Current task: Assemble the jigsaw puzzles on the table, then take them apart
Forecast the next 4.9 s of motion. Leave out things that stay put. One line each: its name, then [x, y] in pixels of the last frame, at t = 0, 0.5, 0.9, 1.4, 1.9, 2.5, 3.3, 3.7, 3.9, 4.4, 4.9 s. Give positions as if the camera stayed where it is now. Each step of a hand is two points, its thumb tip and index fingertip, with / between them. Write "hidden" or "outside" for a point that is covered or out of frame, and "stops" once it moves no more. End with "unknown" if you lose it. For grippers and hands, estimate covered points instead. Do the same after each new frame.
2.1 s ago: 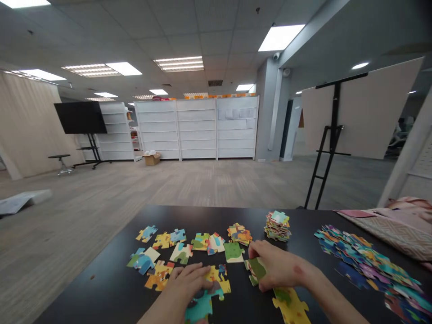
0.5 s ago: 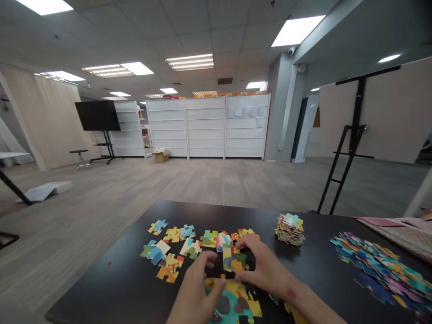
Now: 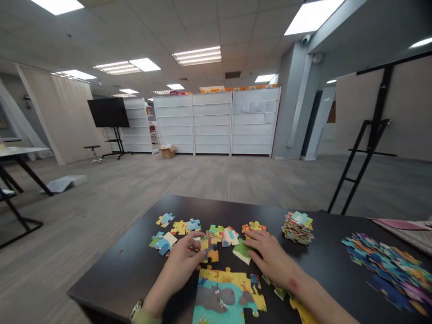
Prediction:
red, orange and green puzzle piece: [254, 229] [254, 229] [254, 229] [254, 229] [254, 232] [258, 229] [235, 236] [228, 239] stops
left hand: [208, 249]/[206, 236] [205, 255]/[208, 241] [208, 259]/[214, 257] [211, 261]/[214, 263] [212, 273]/[218, 269] [213, 292]/[214, 271] stops
right hand: [251, 252]/[242, 246] [252, 251]/[243, 246] [251, 251]/[243, 246] [251, 253]/[243, 243] [258, 238]/[255, 233] [264, 226]/[263, 221] [246, 245]/[243, 237] [250, 241]/[244, 234] [255, 231]/[252, 228] [269, 223]/[266, 223] [255, 246]/[252, 247]

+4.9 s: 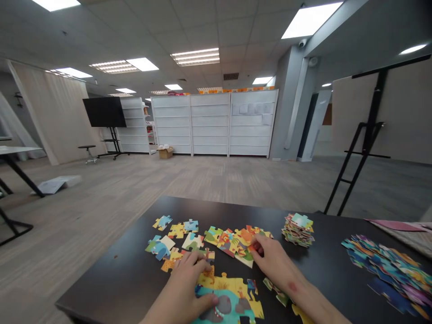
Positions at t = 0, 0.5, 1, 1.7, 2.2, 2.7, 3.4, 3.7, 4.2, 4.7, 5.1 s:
orange-yellow puzzle piece: [171, 261] [171, 261] [171, 261] [171, 261] [171, 261] [170, 257] [207, 263] [208, 265] [208, 261] [210, 253] [210, 253]
blue puzzle piece with cream edge: [163, 248] [163, 248] [163, 248] [163, 248] [159, 245] [150, 242] stops
red, orange and green puzzle piece: [227, 241] [227, 241] [227, 241] [227, 241] [227, 241] [227, 241] [227, 241] [227, 241] [232, 249] [254, 251] [256, 250]
orange and yellow patterned puzzle piece: [246, 237] [246, 237] [250, 235] [258, 237] stops
orange, yellow and green leafy puzzle piece: [261, 237] [262, 236] [252, 251] [267, 256] [267, 245] [268, 245] [278, 250] stops
left hand: [213, 301]/[214, 276] [213, 301]/[214, 277] [213, 302]/[214, 277] [210, 295]/[217, 263] [158, 247]/[166, 233] [166, 264]/[177, 250] [207, 256]/[212, 253] [206, 257]/[211, 256] [202, 308]/[207, 267] [151, 244]/[153, 234] [152, 243]/[152, 232]
right hand: [255, 250]/[253, 251] [250, 249]/[248, 242] [259, 253]/[253, 239] [271, 247]/[268, 249] [268, 240]/[265, 238] [263, 241]/[258, 236] [239, 316]/[228, 301] [239, 317]/[227, 300] [235, 274]/[227, 252] [254, 255]/[248, 250] [256, 255]/[251, 248]

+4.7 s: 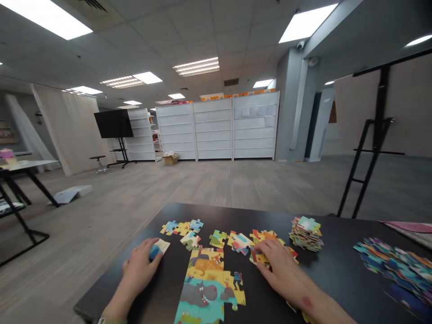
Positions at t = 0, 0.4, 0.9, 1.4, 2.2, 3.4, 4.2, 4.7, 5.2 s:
blue puzzle piece with cream edge: [159, 248] [159, 247] [175, 245] [177, 248] stops
pink, teal and cream puzzle piece: [242, 242] [242, 242] [242, 242] [242, 242] [242, 242] [242, 242] [242, 242] [256, 255] [258, 253]
yellow and red puzzle piece: [232, 239] [232, 239] [232, 239] [232, 239] [236, 240] [231, 266] [221, 259] stops
red, orange and green puzzle piece: [260, 255] [262, 254] [262, 238] [256, 262] hidden hidden [274, 259] [250, 281] [250, 281]
left hand: [159, 250]/[161, 240] [161, 249]/[160, 238] [177, 243]/[175, 238] [223, 302]/[227, 267] [228, 312]/[229, 274] [226, 308]/[233, 276] [215, 288]/[221, 266] [216, 287]/[222, 266] [211, 287]/[218, 264]
right hand: [260, 260]/[254, 254] [263, 259]/[258, 252] [257, 242]/[254, 240] [261, 248]/[254, 240] [246, 258]/[241, 242] [246, 279]/[233, 279] [277, 273]/[269, 255] [273, 274]/[249, 258] [267, 264]/[255, 254]

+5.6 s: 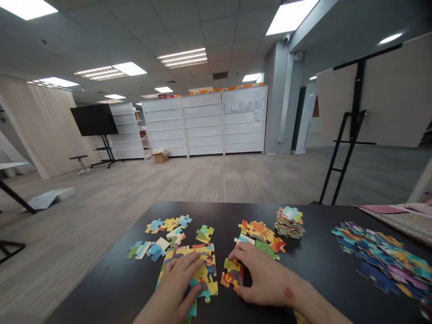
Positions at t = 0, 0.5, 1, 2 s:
pink, teal and cream puzzle piece: [244, 241] [244, 245] [242, 244] [222, 251]
red, orange and green puzzle piece: [233, 274] [244, 287] stops
left hand: [198, 285]/[206, 261] [195, 285]/[204, 265] [197, 285]/[206, 265] [210, 286]/[219, 262]
right hand: [241, 293]/[230, 267] [258, 253]/[244, 246] [245, 254]/[240, 239] [228, 261]/[222, 249]

